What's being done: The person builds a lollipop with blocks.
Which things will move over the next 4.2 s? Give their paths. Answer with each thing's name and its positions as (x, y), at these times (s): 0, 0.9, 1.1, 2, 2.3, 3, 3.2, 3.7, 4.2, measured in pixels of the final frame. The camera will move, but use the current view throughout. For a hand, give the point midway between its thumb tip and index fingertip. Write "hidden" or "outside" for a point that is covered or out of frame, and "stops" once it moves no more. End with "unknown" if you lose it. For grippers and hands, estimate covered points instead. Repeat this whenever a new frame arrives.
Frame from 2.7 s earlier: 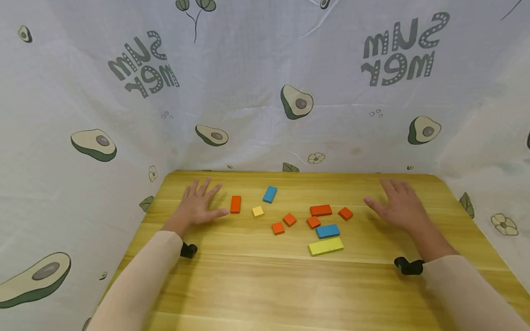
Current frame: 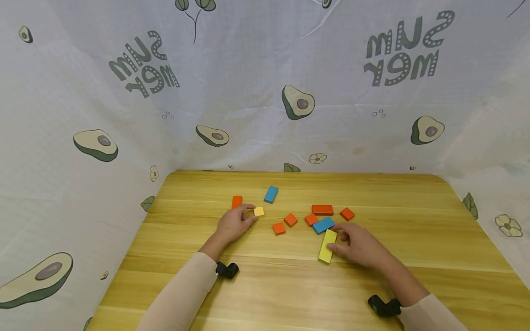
long yellow block: (328, 246) (321, 247) (315, 247) (291, 261) stops
small yellow square block: (259, 211) (259, 211) (259, 211) (259, 211) (259, 211) (259, 211) (259, 212) (259, 214) (271, 232)
left hand: (266, 214) (266, 213) (266, 213) (266, 214) (266, 213) (266, 212) (266, 213) (266, 216) (278, 236)
right hand: (340, 240) (333, 251) (327, 252) (303, 263) stops

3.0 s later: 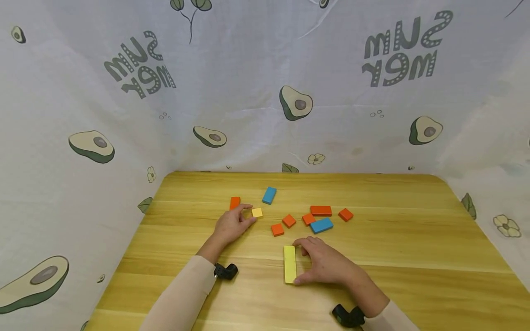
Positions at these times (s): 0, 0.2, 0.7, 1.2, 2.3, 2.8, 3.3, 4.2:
small yellow square block: (257, 212) (257, 213) (257, 215) (269, 234) (285, 237) (284, 237) (287, 239) (288, 239)
left hand: (264, 214) (264, 214) (264, 217) (276, 238) (291, 238) (291, 236) (294, 238) (295, 239)

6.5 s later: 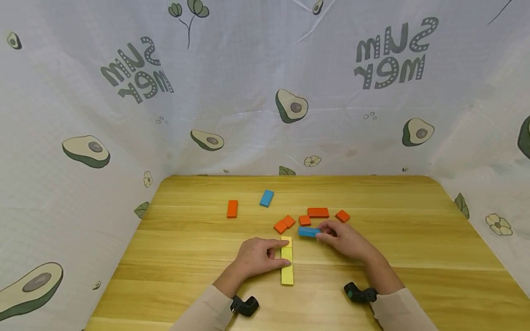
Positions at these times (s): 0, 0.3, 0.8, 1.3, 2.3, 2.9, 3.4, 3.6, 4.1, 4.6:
blue rectangular block: (310, 233) (299, 236) (287, 233) stops
right hand: (326, 235) (316, 238) (305, 235) (304, 232) (304, 236) (304, 236) (304, 236) (304, 236) (304, 233) (295, 221)

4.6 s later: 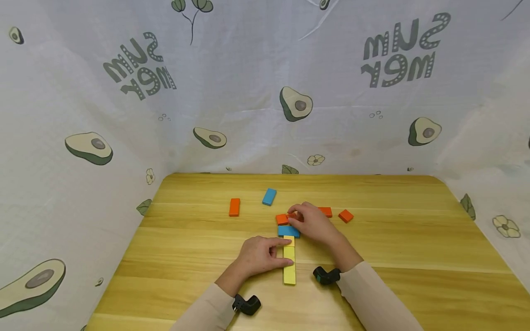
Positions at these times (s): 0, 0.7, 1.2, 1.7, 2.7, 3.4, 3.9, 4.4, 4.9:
small orange square block: (292, 217) hidden hidden hidden (294, 219) (288, 207) (289, 209) (287, 214) (288, 214)
left hand: (302, 254) (302, 254) (302, 254) (302, 255) (302, 255) (293, 241) (295, 242) unknown
right hand: (298, 220) (295, 220) (295, 215) (293, 220) (299, 213) (301, 208) (301, 210) (299, 215) (300, 216)

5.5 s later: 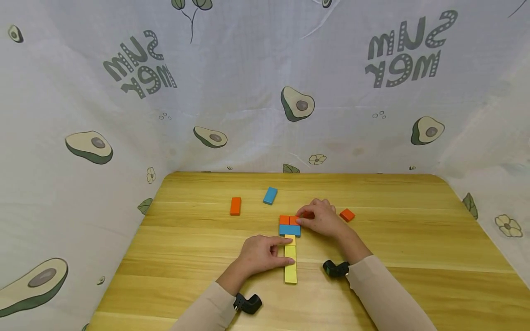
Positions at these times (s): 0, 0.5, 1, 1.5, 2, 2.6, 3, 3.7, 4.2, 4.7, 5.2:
small orange square block: (308, 214) (308, 214) (308, 214) (308, 214) (308, 214) (308, 214) (308, 214) (308, 214) (304, 207) (302, 204) (301, 204)
orange rectangular block: (327, 214) (327, 214) (327, 214) (324, 211) (329, 218) (329, 218) (327, 219) (315, 227) (310, 220) (306, 218) (305, 217)
right hand: (307, 221) (316, 209) (340, 204) (343, 213) (341, 212) (341, 222) (339, 223) (326, 230) (321, 223) (317, 220) (316, 220)

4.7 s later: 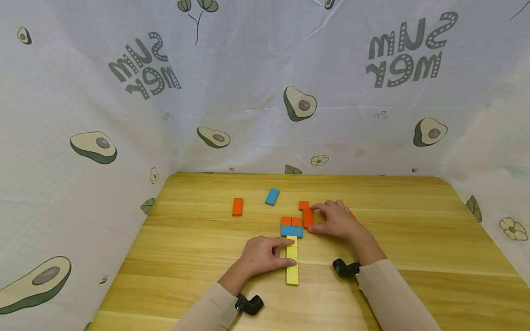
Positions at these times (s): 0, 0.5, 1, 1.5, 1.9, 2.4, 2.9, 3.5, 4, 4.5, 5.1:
orange rectangular block: (238, 207) (238, 207) (238, 207) (238, 207) (238, 207) (238, 207) (238, 207) (238, 207) (239, 207) (240, 208) (255, 216)
left hand: (305, 255) (306, 255) (306, 255) (306, 254) (306, 255) (305, 251) (292, 232) (248, 205) (246, 209) (247, 211) (262, 218)

